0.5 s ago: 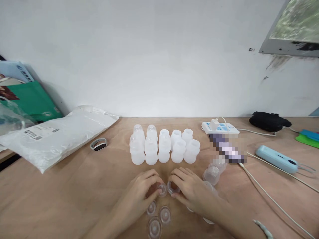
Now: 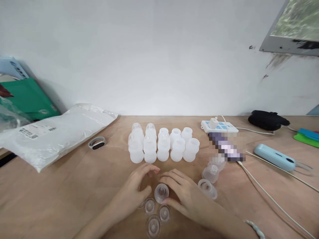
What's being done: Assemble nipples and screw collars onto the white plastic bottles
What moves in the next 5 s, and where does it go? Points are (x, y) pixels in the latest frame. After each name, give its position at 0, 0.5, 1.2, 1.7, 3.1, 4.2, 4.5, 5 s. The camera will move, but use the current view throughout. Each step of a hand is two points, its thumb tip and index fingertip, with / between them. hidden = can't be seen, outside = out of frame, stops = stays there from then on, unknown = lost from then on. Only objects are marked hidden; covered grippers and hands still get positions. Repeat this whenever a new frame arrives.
white plastic baby bottle: (163, 133) (163, 133) (163, 133) (163, 133) (164, 130) (162, 176) (161, 170) (161, 173)
clear silicone nipple: (161, 193) (164, 188) (168, 190) (170, 196) (161, 174) (171, 193) (198, 164) (192, 168)
translucent screw collar: (161, 193) (161, 188) (163, 189) (159, 194) (155, 176) (167, 193) (190, 164) (187, 169)
left hand: (147, 189)/(160, 173) (164, 202)/(165, 180) (168, 203)/(166, 185) (165, 213)/(160, 189) (161, 183)/(162, 167) (167, 211)/(169, 179) (161, 177)/(165, 175) (155, 171)/(160, 162)
right hand: (162, 200)/(157, 188) (169, 185)/(167, 191) (171, 191)/(175, 198) (178, 192)/(189, 209) (166, 123)/(165, 119) (170, 198)/(165, 192) (187, 173)/(191, 157) (184, 177)/(180, 164)

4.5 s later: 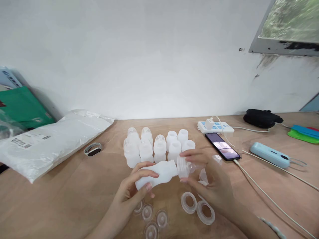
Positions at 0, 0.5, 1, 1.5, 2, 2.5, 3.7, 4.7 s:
white plastic baby bottle: (156, 175) (156, 178) (158, 181) (158, 184) (157, 185) (156, 190) (151, 184) (150, 197)
clear silicone nipple: (190, 167) (185, 172) (186, 172) (187, 178) (186, 178) (188, 184) (182, 174) (187, 191)
translucent screw collar: (182, 168) (180, 174) (180, 175) (181, 180) (178, 180) (180, 187) (174, 177) (176, 192)
clear dome bottle cap: hidden hidden hidden hidden hidden hidden (192, 166) (192, 191)
left hand: (156, 183)/(160, 180) (150, 177)/(155, 167) (155, 191)/(156, 173) (156, 188)/(157, 174) (152, 180)/(156, 176) (149, 194)/(151, 181) (143, 183)/(145, 173) (153, 202)/(146, 184)
right hand: (182, 177)/(185, 161) (179, 181)/(174, 168) (175, 176)/(175, 170) (181, 169)/(181, 179) (177, 189)/(172, 170) (172, 203)/(177, 185) (196, 161)/(192, 159) (185, 203)/(176, 180)

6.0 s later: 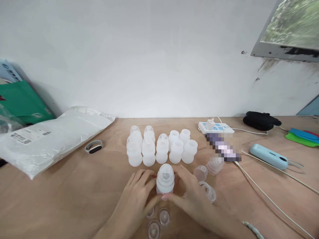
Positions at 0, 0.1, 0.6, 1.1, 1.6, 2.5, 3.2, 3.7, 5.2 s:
white plastic baby bottle: (162, 149) (162, 149) (162, 149) (161, 136) (162, 132) stops
white plastic baby bottle: (165, 182) (166, 181) (166, 165) (164, 152) (162, 149) stops
clear silicone nipple: (165, 174) (167, 173) (169, 155) (166, 143) hidden hidden hidden hidden hidden
clear silicone nipple: (141, 205) (141, 205) (141, 205) (141, 205) (141, 205) (160, 184) (167, 186) (167, 189) (162, 177)
translucent screw collar: (165, 182) (166, 181) (168, 160) (166, 148) (162, 145) (162, 145) hidden hidden hidden
translucent screw collar: (191, 202) (191, 202) (191, 202) (191, 202) (191, 202) (191, 202) (168, 186) (166, 190) (160, 183)
clear dome bottle cap: (165, 173) (167, 173) (168, 154) (166, 142) (163, 139) stops
left hand: (161, 195)/(161, 185) (159, 194)/(161, 185) (157, 190)/(163, 183) (153, 186)/(162, 181) (145, 191)/(147, 180) (158, 188)/(163, 184) (159, 192)/(164, 172) (168, 198)/(170, 184) (164, 189)/(162, 177)
right hand: (161, 195)/(163, 175) (160, 195)/(163, 176) (169, 184)/(167, 185) (166, 174)/(160, 169) (184, 164)/(181, 166) (203, 168)/(196, 169) (169, 192)/(160, 179) (169, 186)/(168, 192) (184, 163)/(179, 159)

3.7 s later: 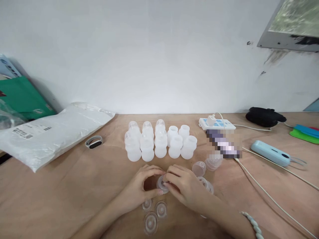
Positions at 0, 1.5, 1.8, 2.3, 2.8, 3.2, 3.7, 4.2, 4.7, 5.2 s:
white plastic baby bottle: (175, 147) (175, 147) (177, 152) (171, 170) (170, 169) (161, 183) (159, 184) (156, 181) (154, 201) (156, 186)
clear silicone nipple: (164, 183) (159, 172) (158, 172) (162, 178) (165, 181) (171, 181) (177, 166) (170, 156) (182, 174) (179, 171)
translucent screw collar: (163, 185) (157, 178) (158, 177) (162, 182) (164, 185) (169, 186) (173, 171) (168, 162) (175, 181) (172, 177)
left hand: (165, 192)/(168, 178) (160, 184)/(160, 172) (159, 184)/(162, 167) (162, 190)/(166, 170) (165, 199)/(166, 174) (173, 198)/(172, 168) (168, 198)/(172, 171) (162, 186)/(166, 171) (159, 199)/(172, 203) (165, 198)/(166, 174)
right hand: (167, 181)/(165, 187) (182, 159)/(177, 155) (186, 159)/(176, 161) (167, 188)/(167, 174) (165, 191)/(163, 177) (169, 193)/(170, 180) (172, 179)/(174, 171) (185, 176)/(176, 151) (176, 194)/(173, 157) (173, 184)/(171, 168)

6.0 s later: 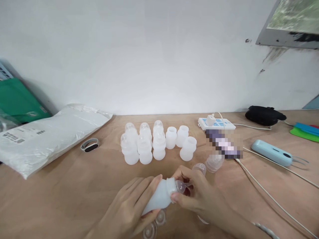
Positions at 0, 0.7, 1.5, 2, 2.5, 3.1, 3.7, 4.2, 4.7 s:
white plastic baby bottle: (158, 196) (153, 187) (151, 194) (164, 184) (170, 149) stops
clear silicone nipple: (181, 187) (175, 173) (177, 185) (185, 170) (174, 135) (173, 139) stops
clear silicone nipple: (144, 212) (144, 212) (144, 212) (144, 212) (144, 212) (142, 210) (164, 187) (165, 190) (167, 193)
translucent screw collar: (173, 189) (167, 177) (168, 186) (177, 174) (173, 141) (172, 144) stops
translucent screw collar: hidden (200, 190) (200, 190) (200, 190) (200, 190) (202, 189) (164, 189) (164, 191) (166, 195)
clear dome bottle cap: (199, 170) (190, 176) (176, 185) (186, 172) (173, 136) (173, 138) stops
left hand: (157, 202)/(164, 177) (154, 191)/(157, 168) (162, 209)/(162, 175) (156, 205)/(158, 164) (142, 177)/(149, 165) (141, 223)/(145, 213) (166, 206)/(164, 172) (168, 203)/(167, 186) (166, 205)/(167, 195)

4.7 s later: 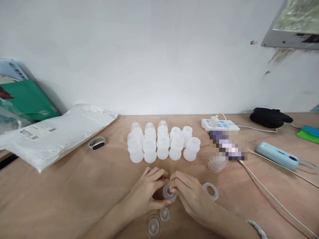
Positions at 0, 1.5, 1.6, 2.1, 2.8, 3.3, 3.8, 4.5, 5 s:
white plastic baby bottle: (191, 149) (197, 153) (206, 162) (222, 180) (219, 178) (204, 183) (150, 165) (158, 176) (159, 178)
white plastic baby bottle: (175, 131) (173, 138) (172, 135) stops
clear silicone nipple: (170, 191) (169, 183) (169, 183) (169, 183) (169, 183) (169, 183) (169, 184) (186, 173) (188, 175)
translucent screw collar: (169, 193) (168, 185) (168, 185) (168, 185) (168, 185) (168, 185) (168, 185) (180, 173) (180, 175)
left hand: (169, 203)/(171, 193) (168, 192)/(170, 169) (168, 191)/(169, 169) (166, 186)/(169, 169) (165, 185)/(169, 170) (167, 203)/(163, 165) (147, 174)/(143, 161) (153, 177)/(152, 174) (152, 170)/(155, 184)
right hand: (177, 185)/(172, 196) (193, 110)/(195, 114) (195, 117)/(197, 122) (230, 146)/(231, 147) (223, 183)/(226, 179) (209, 192)/(208, 179) (169, 189)/(173, 183) (185, 177)/(176, 167) (188, 175)/(175, 172)

